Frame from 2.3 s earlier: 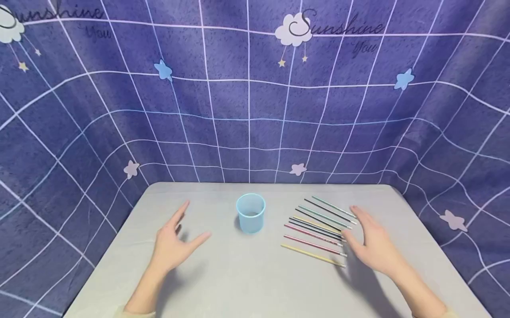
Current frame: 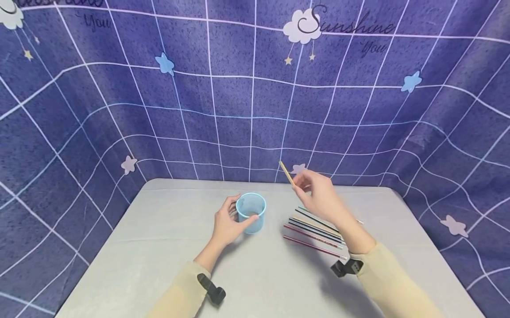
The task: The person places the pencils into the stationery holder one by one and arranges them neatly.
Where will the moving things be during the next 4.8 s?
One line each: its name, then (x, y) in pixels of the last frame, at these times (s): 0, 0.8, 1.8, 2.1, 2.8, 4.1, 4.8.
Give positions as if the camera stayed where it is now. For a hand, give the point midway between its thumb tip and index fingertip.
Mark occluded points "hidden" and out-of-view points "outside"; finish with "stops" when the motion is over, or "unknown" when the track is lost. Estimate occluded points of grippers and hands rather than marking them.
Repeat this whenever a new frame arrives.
orange-yellow pencil: (292, 183) (254, 179) (242, 197) (241, 198) stops
red pencil: (314, 247) (314, 247) (314, 247) (314, 247) (314, 247) (314, 247) (305, 238)
right hand: (288, 186) (249, 179) (237, 198) (236, 199) (243, 193) (303, 236) (300, 238)

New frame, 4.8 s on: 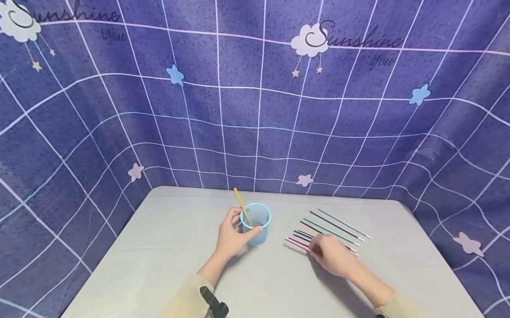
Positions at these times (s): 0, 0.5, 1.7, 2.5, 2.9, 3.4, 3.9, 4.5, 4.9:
red pencil: (312, 251) (290, 187) (247, 208) stops
magenta pencil: (305, 243) (305, 243) (305, 243) (305, 243) (305, 243) (305, 243) (317, 250) (318, 226) (312, 191)
right hand: (305, 250) (282, 194) (243, 208) (264, 196) (293, 199) (308, 230) (306, 246) (308, 223) (302, 187)

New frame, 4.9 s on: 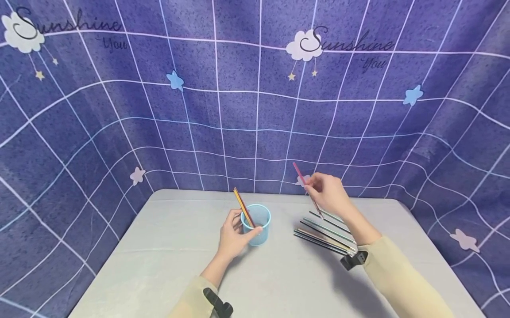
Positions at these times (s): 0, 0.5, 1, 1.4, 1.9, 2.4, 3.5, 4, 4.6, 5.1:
magenta pencil: (308, 190) (280, 172) (256, 194) (251, 206) (249, 207) stops
dark blue pencil: (321, 245) (321, 245) (321, 245) (321, 245) (321, 245) (321, 245) (321, 245) (321, 245) (315, 243) (309, 226)
right hand: (300, 187) (274, 173) (251, 193) (245, 204) (243, 205) (246, 205) (305, 208) (310, 235) (312, 243) (306, 227)

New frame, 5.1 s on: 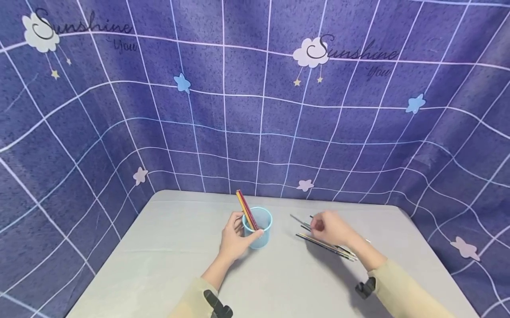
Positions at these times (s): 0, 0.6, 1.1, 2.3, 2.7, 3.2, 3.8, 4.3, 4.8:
dark blue pencil: (313, 230) (279, 186) (258, 201) (252, 211) stops
right hand: (308, 231) (274, 188) (253, 202) (254, 201) (273, 193) (298, 204) (309, 227) (312, 241) (314, 243)

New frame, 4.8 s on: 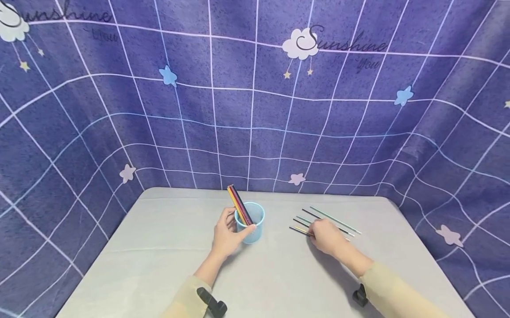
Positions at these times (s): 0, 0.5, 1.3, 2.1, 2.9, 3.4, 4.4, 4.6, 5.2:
blue-black pencil: (313, 237) (315, 238) (299, 210) (265, 184) (250, 200) (247, 206) stops
right hand: (305, 237) (307, 239) (291, 207) (255, 185) (243, 198) (240, 202) (268, 182) (281, 180) (304, 201)

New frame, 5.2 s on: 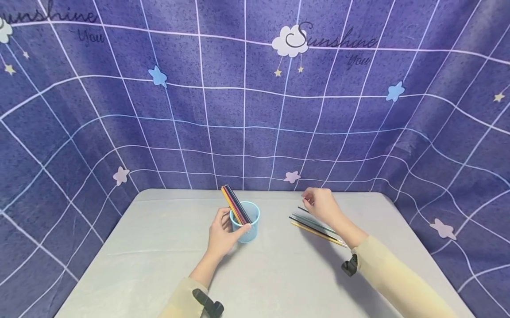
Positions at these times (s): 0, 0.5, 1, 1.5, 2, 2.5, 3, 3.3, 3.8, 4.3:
yellow pencil: (319, 234) (319, 234) (310, 231) (310, 220) (290, 196) (262, 180) (247, 196) (250, 199) (245, 201) (244, 202)
right hand: (299, 199) (303, 219) (302, 230) (300, 216) (282, 186) (261, 174) (244, 189) (246, 193) (238, 195) (235, 196)

